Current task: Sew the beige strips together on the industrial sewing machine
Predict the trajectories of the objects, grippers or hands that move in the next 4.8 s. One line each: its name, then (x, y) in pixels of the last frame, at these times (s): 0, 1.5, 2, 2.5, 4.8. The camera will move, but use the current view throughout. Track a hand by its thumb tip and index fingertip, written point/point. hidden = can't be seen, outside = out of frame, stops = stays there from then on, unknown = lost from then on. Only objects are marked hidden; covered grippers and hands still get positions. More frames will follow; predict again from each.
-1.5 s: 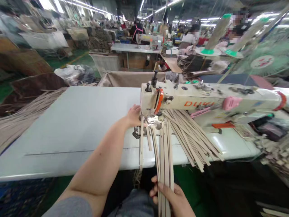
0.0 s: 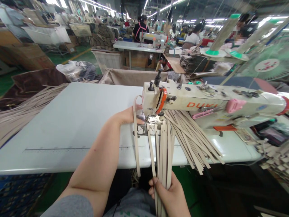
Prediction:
bundle of beige strips: (164, 164) (162, 156) (164, 160) (163, 167) (161, 159)
right hand: (152, 172)/(156, 175) (148, 164)/(154, 166) (157, 165)/(155, 172) (156, 178)/(153, 180) (150, 165)/(153, 166)

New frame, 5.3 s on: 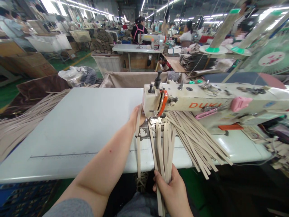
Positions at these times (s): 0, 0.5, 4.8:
single beige strip: (138, 140) (140, 140) (145, 144)
left hand: (148, 113)/(150, 109) (144, 126)/(146, 110) (147, 128)/(148, 113)

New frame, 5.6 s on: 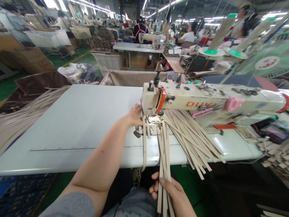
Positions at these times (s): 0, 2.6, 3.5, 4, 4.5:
bundle of beige strips: (164, 166) (160, 159) (160, 159) (160, 162) (159, 166)
right hand: (159, 173)/(153, 175) (151, 167)/(152, 175) (151, 164)/(151, 171) (158, 164)/(152, 171) (156, 175)/(151, 176)

